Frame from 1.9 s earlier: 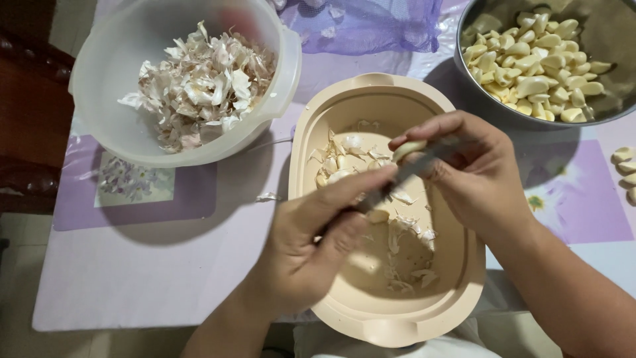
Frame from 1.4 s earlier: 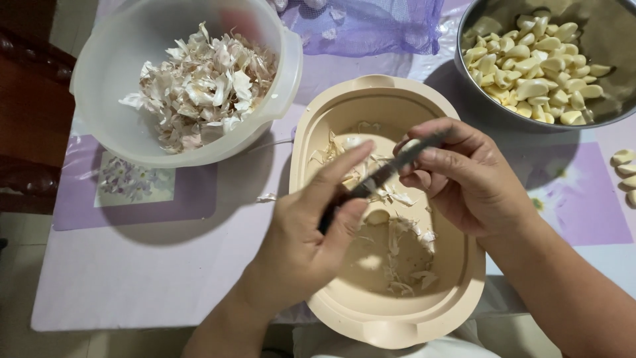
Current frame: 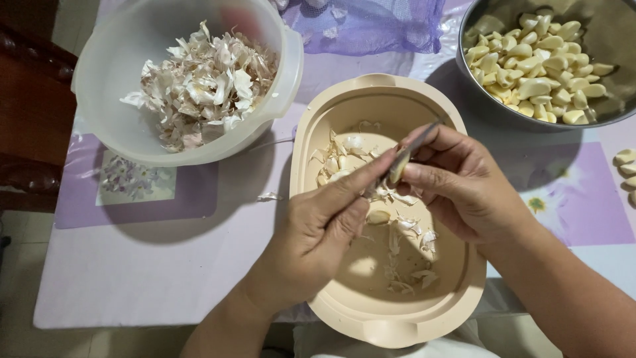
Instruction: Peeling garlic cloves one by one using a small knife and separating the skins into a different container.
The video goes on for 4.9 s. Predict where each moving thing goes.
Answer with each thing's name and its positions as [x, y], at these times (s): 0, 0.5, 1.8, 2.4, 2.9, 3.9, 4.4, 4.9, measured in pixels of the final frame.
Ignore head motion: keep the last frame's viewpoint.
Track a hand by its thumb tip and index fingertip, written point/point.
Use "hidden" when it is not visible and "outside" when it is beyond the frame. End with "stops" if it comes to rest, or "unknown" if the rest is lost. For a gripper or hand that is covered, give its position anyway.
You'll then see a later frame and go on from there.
small knife with green handle: [383, 179] [360, 165] [398, 185] [404, 175] [378, 176] [388, 184] [392, 172] [376, 173]
garlic clove: [378, 217] [378, 217] [407, 152] [425, 149] [400, 171] [408, 149] [404, 149] [402, 163]
left hand: [367, 210]/[383, 156] [354, 190]/[366, 136] [382, 207]/[396, 160] [383, 208]/[393, 161] [372, 200]/[386, 158] [380, 201]/[388, 151] [374, 194]/[383, 154] [369, 196]/[382, 143]
right hand: [410, 175]/[407, 152] [465, 135]/[460, 117] [410, 160]/[396, 141] [418, 173]/[407, 147] [412, 172]/[400, 147] [421, 157]/[408, 131] [413, 165]/[411, 143] [414, 164]/[401, 135]

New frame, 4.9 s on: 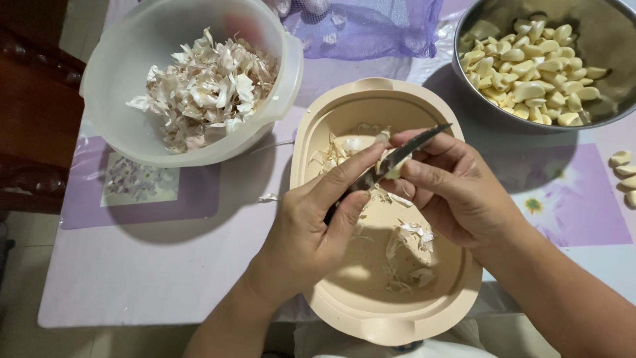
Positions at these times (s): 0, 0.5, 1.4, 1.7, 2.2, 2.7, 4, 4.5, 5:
small knife with green handle: [371, 177] [335, 146] [372, 183] [377, 185] [363, 161] [347, 150] [357, 165] [357, 164] [339, 166]
garlic clove: [394, 167] [403, 159] [397, 160] [403, 156] [403, 159] [414, 153] [401, 150] hidden hidden
left hand: [365, 199]/[376, 147] [334, 179]/[335, 129] [363, 202]/[384, 159] [370, 206]/[390, 162] [351, 188]/[365, 144] [340, 177]/[343, 130] [348, 199]/[360, 147] [342, 196]/[352, 158] [331, 187]/[336, 138]
right hand: [408, 168]/[396, 139] [411, 162]/[406, 147] [410, 161]/[404, 142] [410, 173]/[404, 139] [406, 179]/[404, 131] [418, 167]/[419, 139] [412, 158]/[407, 135] [580, 42]/[576, 53] [381, 208]/[348, 204]

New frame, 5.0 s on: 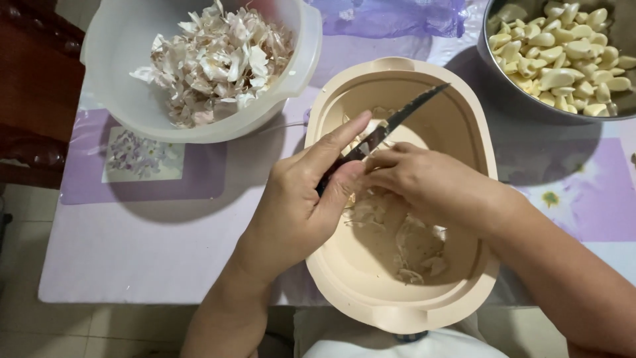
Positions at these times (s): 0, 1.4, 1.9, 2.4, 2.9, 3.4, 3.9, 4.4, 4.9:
small knife with green handle: [368, 145] [414, 211] [414, 211] [414, 211] [415, 188] [414, 166] [413, 134] [444, 145] [453, 152]
garlic clove: hidden [397, 158] [397, 158] [397, 158] [411, 151] [427, 144] [446, 136] [441, 122] [448, 124]
left hand: [356, 168]/[365, 115] [473, 224]/[499, 243] unknown
right hand: [397, 195]/[362, 189] [438, 159]/[432, 130] unknown

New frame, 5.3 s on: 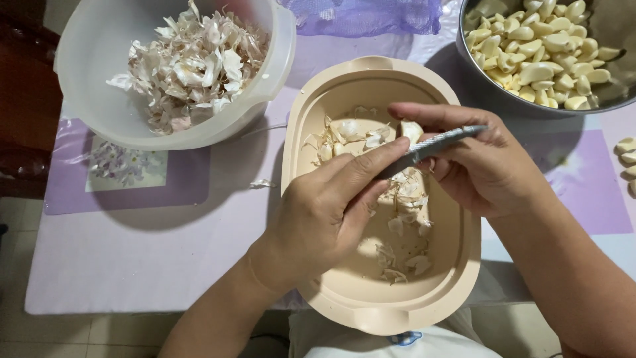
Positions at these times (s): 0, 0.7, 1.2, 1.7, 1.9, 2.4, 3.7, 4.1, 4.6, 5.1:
small knife with green handle: [405, 159] [400, 172] [397, 156] [331, 115] [353, 130] [400, 174] [342, 125] [402, 173] [402, 172] [383, 162]
garlic clove: [409, 132] [404, 145] [404, 135] [404, 152] [410, 147] [403, 143] [400, 147] [405, 143] [402, 146] [398, 157]
left hand: [383, 187]/[400, 142] [376, 200]/[396, 153] [373, 185]/[389, 141] [325, 143]/[330, 97] [344, 159]/[354, 113] [383, 198]/[397, 150] [340, 156]/[344, 100] [383, 195]/[394, 139] [382, 195]/[395, 143] [374, 195]/[397, 140]
right hand: [430, 142]/[400, 109] [417, 152]/[392, 120] [411, 146]/[390, 111] [410, 161]/[400, 129] [417, 150]/[407, 128] [417, 144]/[405, 123] [415, 158]/[405, 116] [419, 156]/[402, 125] [417, 162]/[402, 132] [411, 161]/[394, 139]

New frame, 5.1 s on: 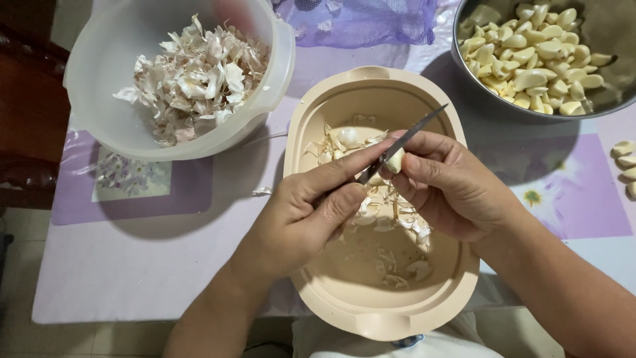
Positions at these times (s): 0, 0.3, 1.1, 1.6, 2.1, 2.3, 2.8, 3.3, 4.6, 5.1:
small knife with green handle: [376, 166] [388, 171] [376, 159] [349, 142] [390, 172] [389, 174] [354, 143] [388, 186] [337, 150] [326, 145]
garlic clove: [394, 161] [398, 151] [399, 140] [410, 125] [405, 139] [407, 141] [408, 144] [401, 150] hidden hidden
left hand: [369, 198]/[390, 145] [371, 199]/[388, 143] [366, 189]/[380, 139] [340, 182]/[347, 123] [372, 201]/[385, 135] [372, 201]/[391, 146] [341, 176]/[351, 120] [373, 212]/[389, 135] [328, 172]/[340, 130] [320, 165]/[334, 120]
right hand: [406, 165]/[390, 144] [410, 164]/[391, 138] [409, 158]/[409, 128] [428, 128]/[420, 111] [416, 141]/[409, 117] [417, 142]/[409, 119] [419, 153]/[408, 122] [415, 160]/[405, 128] [368, 174]/[347, 168] [365, 165]/[369, 164]

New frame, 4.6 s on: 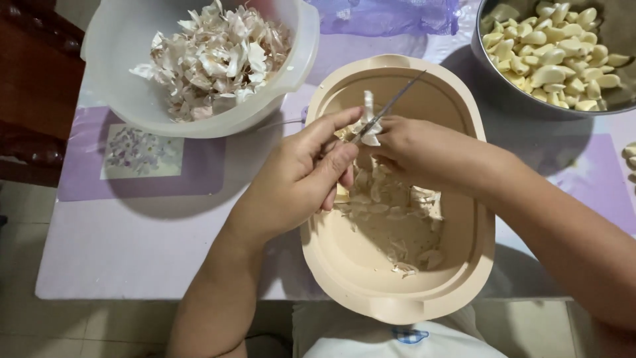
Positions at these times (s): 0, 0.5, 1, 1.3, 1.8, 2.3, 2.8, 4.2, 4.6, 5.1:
small knife with green handle: [362, 132] [352, 127] [405, 143] [408, 139] [414, 140] [406, 141] [412, 152] [394, 145] [403, 147] [405, 133]
garlic clove: hidden hidden [406, 109] [407, 116] [410, 119] [411, 131] [416, 120] [407, 128] [414, 128] [413, 129]
left hand: [353, 153]/[365, 113] [345, 147]/[363, 101] [385, 172]/[402, 122] [387, 169]/[402, 120] [388, 169]/[410, 125] [396, 170]/[413, 125] [392, 177]/[405, 116] [377, 170]/[390, 107] [383, 174]/[400, 112] [381, 169]/[402, 117]
right hand: [383, 163]/[363, 156] [382, 153]/[386, 153] [417, 103]/[393, 91] [419, 116]/[391, 99] [420, 129]/[393, 103] [426, 133]/[391, 107] [429, 126]/[406, 95] [424, 136]/[411, 115] [435, 144]/[414, 111] [430, 135]/[417, 115]

